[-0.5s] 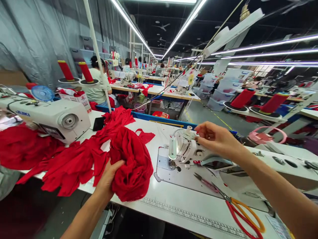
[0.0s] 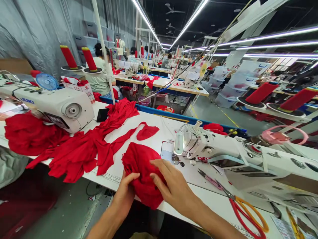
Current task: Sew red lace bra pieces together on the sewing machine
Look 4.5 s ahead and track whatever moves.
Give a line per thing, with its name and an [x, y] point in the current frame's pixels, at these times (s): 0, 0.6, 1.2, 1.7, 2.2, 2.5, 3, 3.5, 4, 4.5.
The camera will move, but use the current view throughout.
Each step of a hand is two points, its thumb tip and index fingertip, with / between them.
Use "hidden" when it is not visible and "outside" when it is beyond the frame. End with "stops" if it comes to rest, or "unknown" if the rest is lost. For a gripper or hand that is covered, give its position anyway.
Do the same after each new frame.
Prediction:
bundle of red fabric pieces: [144, 173] [141, 175] [143, 175] [154, 131] [141, 120] [153, 122] [146, 115] [148, 117] stops
left hand: [140, 172]/[138, 163] [132, 166]/[134, 162] [131, 165]/[133, 160] [144, 125]/[146, 122] [133, 118]/[135, 114] [147, 119]/[147, 116] [140, 113]/[142, 110] [144, 118]/[140, 112] [153, 119]/[152, 117] [149, 111]/[147, 109]
right hand: [154, 174]/[149, 164] [150, 169]/[144, 167] [152, 169]/[148, 153] [161, 163]/[158, 162] [158, 164]/[155, 164] [159, 165]/[156, 165] [159, 166]/[156, 165] [160, 166]/[157, 166] stops

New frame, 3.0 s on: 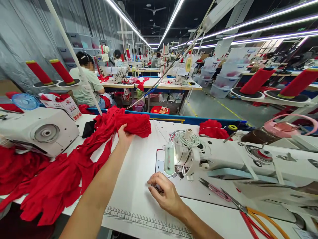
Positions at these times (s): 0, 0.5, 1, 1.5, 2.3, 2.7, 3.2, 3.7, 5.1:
red fabric cup piece: hidden hidden hidden hidden [148, 202] [166, 226] [169, 232] [167, 232] [174, 237]
left hand: [128, 123]/[129, 119] [132, 128]/[126, 122] [143, 127]/[142, 125] [138, 118]/[135, 117] [152, 189]/[152, 187] [170, 195]/[169, 194] [178, 208]/[174, 209] [170, 201]/[173, 207] [173, 209]/[169, 211]
right hand: [152, 185]/[149, 186] [154, 186]/[150, 186] [154, 185]/[150, 187] [154, 185]/[151, 188] [162, 191]/[160, 172] [174, 198]/[174, 205] [178, 201]/[174, 191] [175, 202]/[167, 201] [170, 205]/[173, 199]

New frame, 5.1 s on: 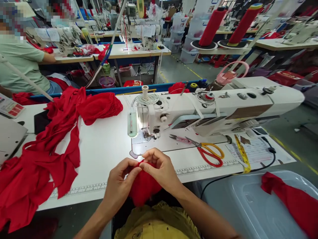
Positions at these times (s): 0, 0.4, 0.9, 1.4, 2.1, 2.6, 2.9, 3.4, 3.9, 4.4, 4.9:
red fabric cup piece: [144, 184] [123, 184] [127, 185] [138, 187] [136, 188] [99, 171] [101, 136] [117, 146] [115, 146] [120, 166] [126, 168]
scissors with red and yellow handles: [204, 149] [198, 145] [188, 158] [174, 176] [167, 175] [211, 154] [211, 153] stops
left hand: [141, 166]/[140, 168] [128, 158]/[127, 163] [131, 158]/[129, 163] [141, 163]/[140, 168] [138, 165]/[137, 170] [99, 142]/[98, 141] [118, 149]/[125, 146] [129, 162]/[134, 161] [125, 165]/[132, 163] [107, 154]/[110, 156] [116, 157]/[119, 160]
right hand: [139, 164]/[142, 158] [201, 147]/[196, 144] unknown

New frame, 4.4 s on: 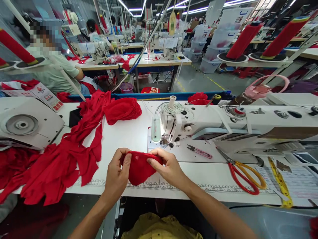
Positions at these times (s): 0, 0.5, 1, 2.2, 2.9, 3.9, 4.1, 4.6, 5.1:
red fabric cup piece: [141, 167] [145, 170] [144, 170] [144, 173] [135, 152] [126, 112] [126, 125] [128, 132] [126, 131]
left hand: [130, 153]/[132, 155] [137, 157]/[138, 161] [135, 157]/[135, 160] [133, 162]/[134, 163] [126, 132]/[128, 134] [118, 99]/[120, 99] [137, 132]/[138, 133] [136, 138]/[132, 141] [119, 114]/[117, 117]
right hand: [148, 158]/[147, 160] [156, 159]/[155, 150] [154, 165]/[151, 164] [152, 162]/[157, 163] [151, 157]/[151, 158] [150, 154]/[150, 156] [151, 156]/[150, 158] [152, 162]/[150, 165] [150, 164]/[149, 167]

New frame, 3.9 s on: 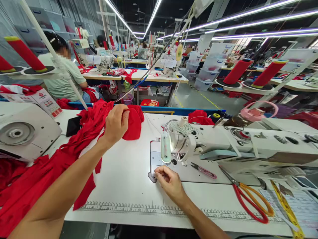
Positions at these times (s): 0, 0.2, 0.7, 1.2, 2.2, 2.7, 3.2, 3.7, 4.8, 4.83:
red fabric cup piece: [132, 125] [130, 138] [130, 145] [127, 143] [123, 141] stops
red lace cup piece: hidden hidden hidden [130, 136] [151, 222] [126, 175] [126, 172] stops
white label with red loop: hidden hidden hidden hidden hidden hidden hidden [190, 153] [170, 184] [170, 184]
left hand: [127, 112]/[129, 112] [143, 147]/[143, 148] [139, 153]/[136, 156] [127, 128]/[123, 130] [148, 187]/[149, 196] [149, 153]/[143, 154] [158, 199]/[161, 195] [161, 206]/[167, 206] [173, 181]/[166, 186] [173, 181]/[166, 186]
right hand: [156, 172]/[155, 174] [157, 175]/[155, 177] [158, 183]/[156, 186] [157, 185]/[155, 189] [161, 200]/[161, 208] outside unknown

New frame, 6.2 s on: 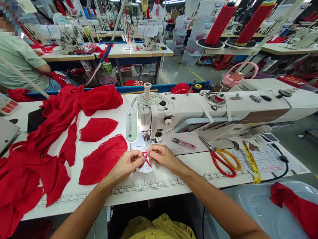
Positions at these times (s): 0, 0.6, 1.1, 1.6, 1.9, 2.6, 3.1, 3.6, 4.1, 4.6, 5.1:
white label with red loop: [146, 161] [146, 161] [145, 154] [145, 153] [147, 153] [146, 153] [146, 153] [146, 153] [146, 153] [146, 154] [143, 156]
left hand: [148, 158]/[143, 164] [148, 156]/[143, 164] [146, 164]/[145, 154] [146, 162]/[146, 154] [145, 159]/[146, 153] [145, 159]/[146, 153] [145, 159]/[146, 153] [144, 159]/[146, 154] [144, 159]/[146, 154] [143, 157]/[144, 153] [138, 148]/[137, 152]
right hand: [149, 154]/[149, 157] [146, 152]/[147, 155] [149, 146]/[147, 149] [154, 148]/[146, 145] [156, 149]/[146, 146] [156, 149]/[146, 145] [156, 148]/[148, 147] [156, 148]/[149, 149] [156, 148]/[149, 150] [156, 149]/[149, 150] [182, 145]/[180, 141]

